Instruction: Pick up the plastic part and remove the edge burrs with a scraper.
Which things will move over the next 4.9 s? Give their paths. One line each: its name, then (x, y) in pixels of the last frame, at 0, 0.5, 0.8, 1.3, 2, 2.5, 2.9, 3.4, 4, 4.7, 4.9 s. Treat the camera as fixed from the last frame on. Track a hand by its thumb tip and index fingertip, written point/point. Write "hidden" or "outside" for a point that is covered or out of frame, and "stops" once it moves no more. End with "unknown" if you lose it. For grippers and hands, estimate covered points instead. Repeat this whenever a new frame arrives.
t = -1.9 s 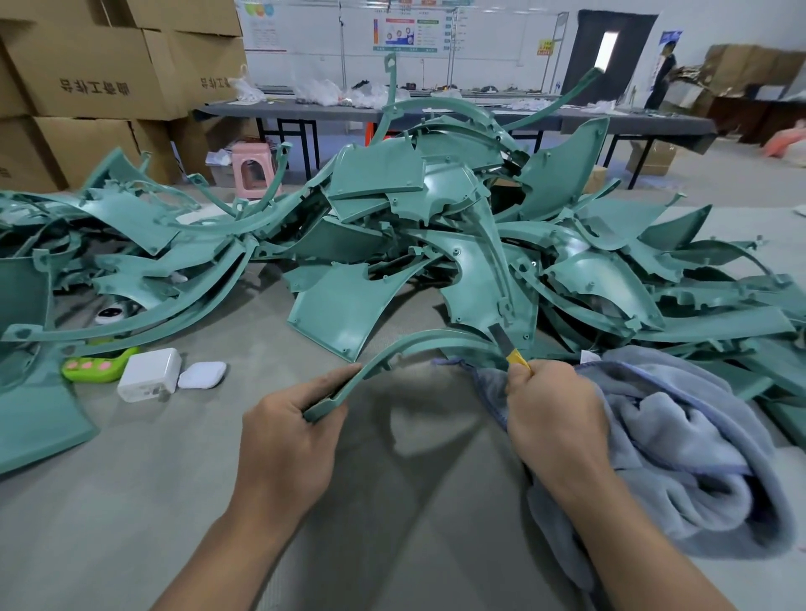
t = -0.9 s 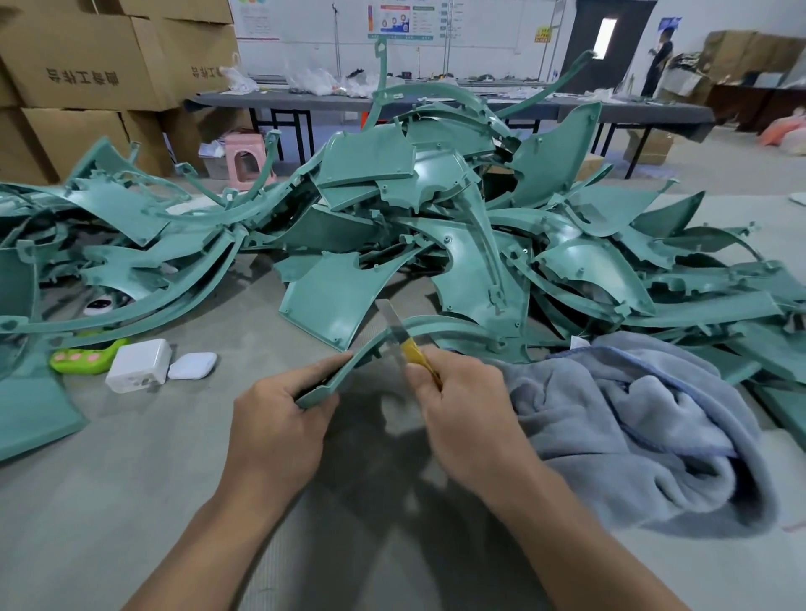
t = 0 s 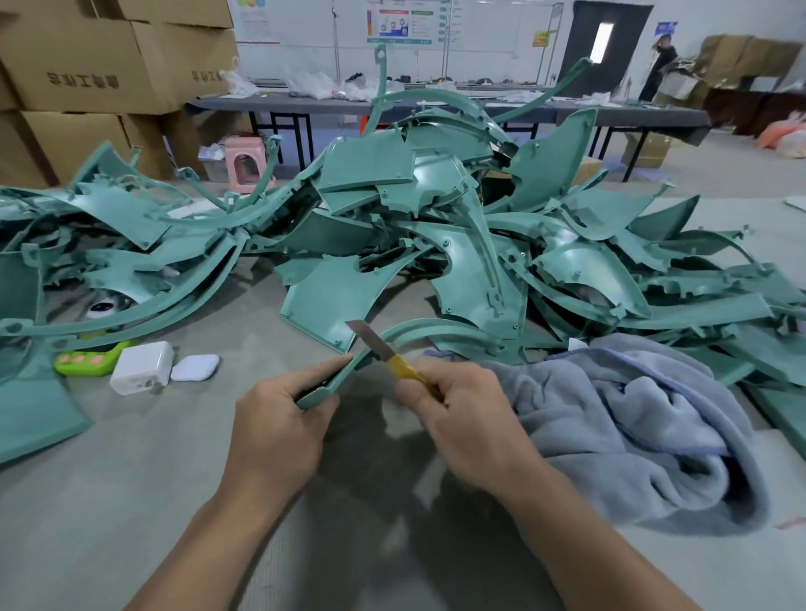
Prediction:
green curved plastic part: (365, 353) (366, 353) (367, 352) (368, 353) (362, 365) (365, 365) (363, 358) (354, 366) (356, 356) (359, 358) (352, 352)
yellow-handled scraper: (397, 364) (417, 353) (433, 346) (433, 350) (440, 338) (453, 342) (408, 362) (394, 374) (420, 358) (419, 354) (453, 318)
left hand: (337, 391)/(356, 363) (339, 390)/(359, 354) (340, 386)/(355, 352) (340, 388)/(364, 363) (322, 397)/(351, 352) (325, 404)/(354, 355) (340, 388)/(362, 359) (337, 390)/(360, 361) (311, 403)/(354, 345) (323, 392)/(354, 353) (324, 377)/(325, 340)
right hand: (399, 381)/(417, 416) (417, 361)/(428, 397) (426, 355)/(440, 396) (429, 362)/(447, 398) (435, 353)/(435, 387) (459, 348)/(443, 352) (407, 373)/(423, 412) (400, 381)/(427, 422) (420, 366)/(434, 409) (409, 365)/(400, 383) (449, 329)/(442, 360)

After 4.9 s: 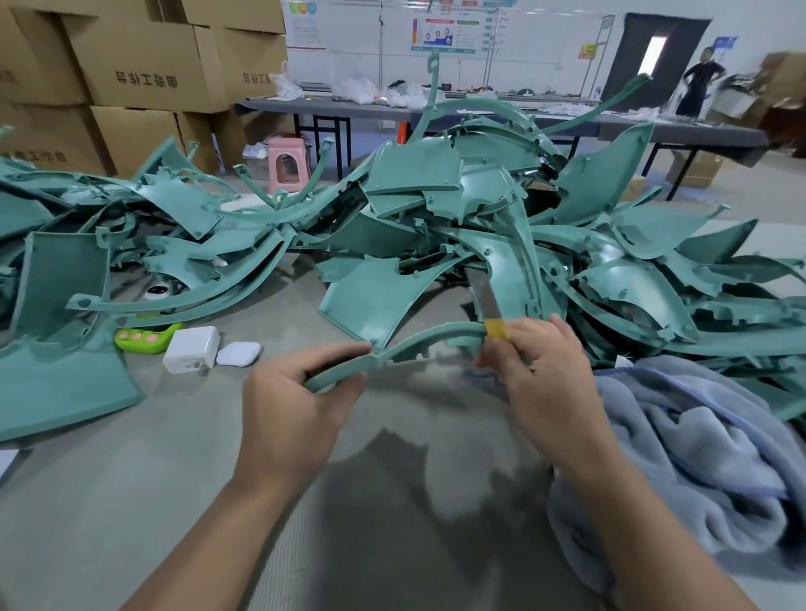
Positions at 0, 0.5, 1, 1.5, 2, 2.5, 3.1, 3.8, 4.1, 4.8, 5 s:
green curved plastic part: (393, 352) (356, 325) (365, 333) (211, 255) (398, 372) (380, 352) (380, 350) (376, 348) (374, 315) (339, 349) (339, 349)
yellow-handled scraper: (494, 326) (470, 356) (474, 340) (536, 328) (484, 356) (458, 378) (466, 364) (481, 369) (471, 409) stops
left hand: (365, 373)/(370, 338) (329, 344)/(331, 315) (347, 352)/(340, 327) (198, 282)/(191, 270) (346, 432)/(393, 386) (337, 393)/(374, 355) (330, 390)/(370, 350) (331, 374)/(369, 351) (335, 326)/(365, 293) (334, 362)/(338, 340) (327, 365)/(333, 342)
right hand: (488, 337)/(480, 368) (459, 375)/(446, 407) (454, 353)/(441, 387) (518, 339)/(494, 363) (478, 369)/(466, 404) (464, 385)/(474, 420) (462, 371)/(470, 406) (476, 368)/(486, 415) (474, 367)/(474, 371) (475, 400)/(466, 414) (516, 361)/(513, 375)

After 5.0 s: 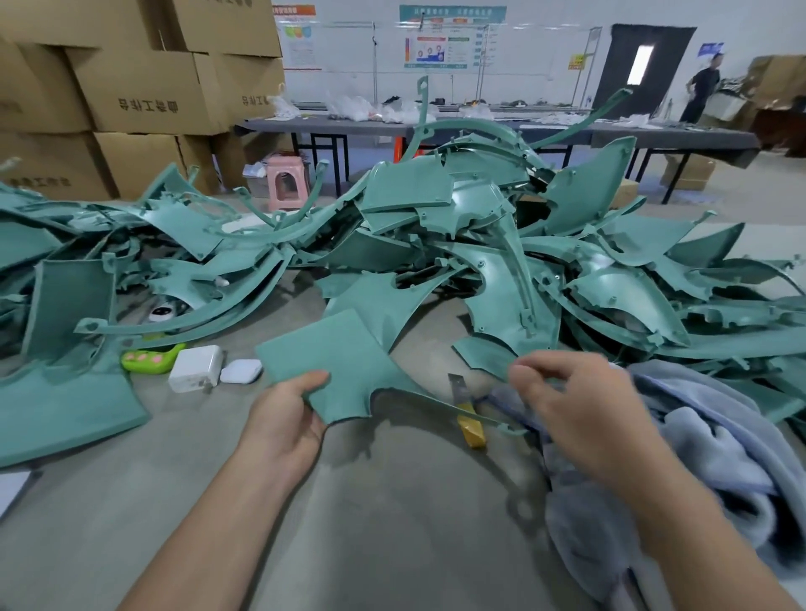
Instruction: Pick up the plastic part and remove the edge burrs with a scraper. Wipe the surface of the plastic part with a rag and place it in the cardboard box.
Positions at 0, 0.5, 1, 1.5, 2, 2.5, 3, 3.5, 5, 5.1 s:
green curved plastic part: (340, 363) (375, 384) (355, 396) (380, 402) (362, 414) (322, 367) (346, 382) (428, 426) hidden (375, 403)
grey-blue rag: (686, 472) (619, 456) (540, 426) (553, 425) (560, 437) (568, 449) (567, 448) (569, 444) (560, 446) (564, 451)
left hand: (329, 379)/(334, 356) (357, 381)/(365, 370) (363, 443)/(397, 396) (360, 450)/(395, 400) (371, 423)/(390, 401) (299, 411)/(303, 365) (319, 423)/(344, 380) (409, 367)/(379, 337) unknown
right hand: (511, 369)/(510, 384) (527, 351)/(512, 351) (394, 358)/(387, 349) (423, 367)/(423, 367) unknown

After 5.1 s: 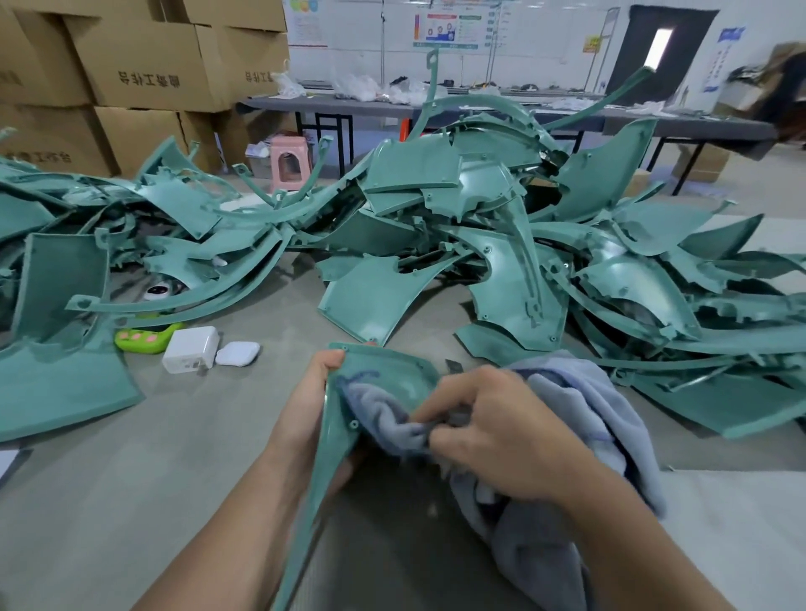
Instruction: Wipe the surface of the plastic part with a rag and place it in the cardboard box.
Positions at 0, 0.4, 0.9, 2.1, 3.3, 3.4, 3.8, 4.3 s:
green curved plastic part: (371, 391) (383, 363) (407, 347) outside hidden hidden hidden hidden
left hand: (360, 357)/(393, 377) (350, 364)/(377, 355) (398, 368)/(417, 366) outside unknown
right hand: (434, 424)/(408, 421) (583, 342)/(570, 316) (424, 379)/(412, 383) outside outside outside outside (444, 349)/(423, 316)

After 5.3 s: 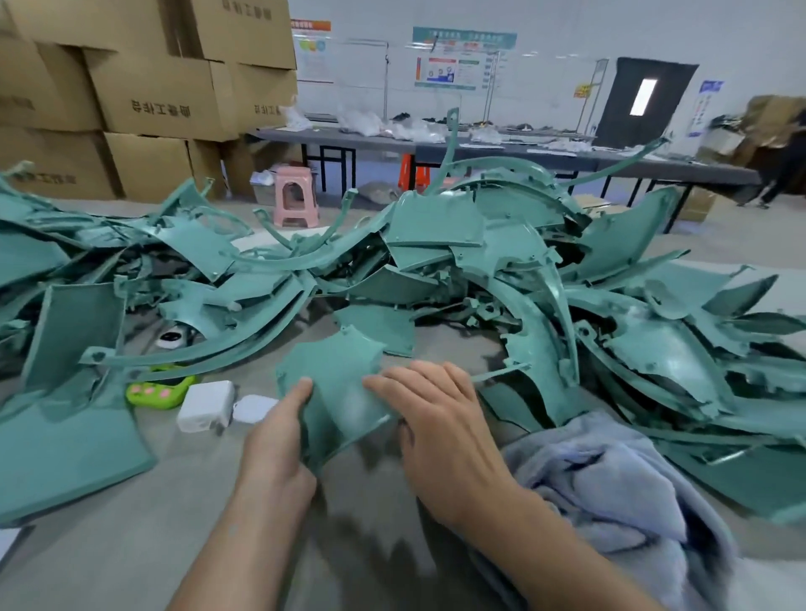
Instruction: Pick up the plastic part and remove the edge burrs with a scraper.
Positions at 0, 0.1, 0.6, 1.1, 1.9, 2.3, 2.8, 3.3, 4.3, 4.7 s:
yellow-handled scraper: hidden hidden hidden hidden (589, 505) (588, 491) (534, 456) (506, 451) (542, 427) (524, 438)
grey-blue rag: (617, 510) (617, 510) (623, 539) (651, 559) (703, 566) (750, 547) stops
green curved plastic part: (340, 388) (310, 383) (273, 377) (293, 371) (391, 425) (412, 441) (432, 451) (436, 416) (461, 430) (451, 427)
left hand: (315, 376)/(318, 382) (286, 374)/(299, 376) (256, 383)/(250, 355) (306, 404)/(301, 366) (356, 438)/(400, 421) (378, 467)/(411, 426) (399, 485)/(422, 405) (411, 443)/(426, 397) (436, 448)/(480, 438) (432, 440)/(458, 458)
right hand: (407, 430)/(366, 379) (421, 433)/(409, 363) (633, 410)/(651, 437) (587, 444)/(580, 439) (690, 494)/(691, 483) (567, 486)/(616, 514) (537, 475)/(548, 498) (505, 467)/(518, 499) (534, 438)/(548, 475) (520, 449)/(537, 484)

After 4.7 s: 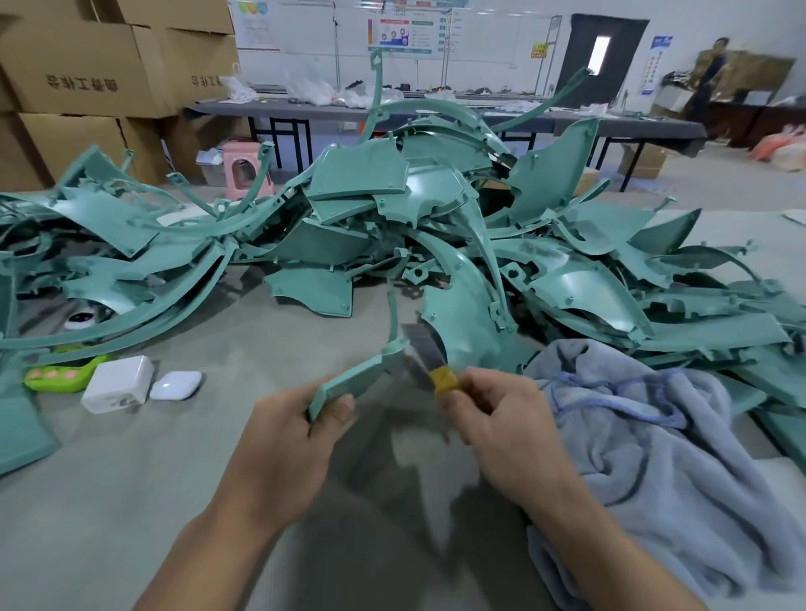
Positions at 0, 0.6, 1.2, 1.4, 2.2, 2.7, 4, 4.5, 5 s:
yellow-handled scraper: (442, 378) (470, 351) (509, 341) (536, 328) (434, 399) (445, 394) (469, 380) (483, 363) (504, 358)
green curved plastic part: (365, 374) (320, 372) (313, 386) (340, 386) (362, 373) (360, 367) (376, 380) stops
left hand: (349, 390)/(369, 403) (308, 418)/(320, 366) (296, 427)/(319, 377) (329, 407)/(272, 331) (326, 397)/(348, 374) (321, 397)/(345, 372) (337, 403)/(361, 381) (334, 398)/(357, 380) (322, 404)/(354, 382)
right hand: (439, 390)/(455, 421) (463, 374)/(444, 379) (494, 359)/(473, 367) (522, 347)/(503, 341) (431, 405)/(455, 433) (450, 403)/(466, 426) (473, 389)/(480, 408) (490, 371)/(495, 399) (504, 371)/(516, 402)

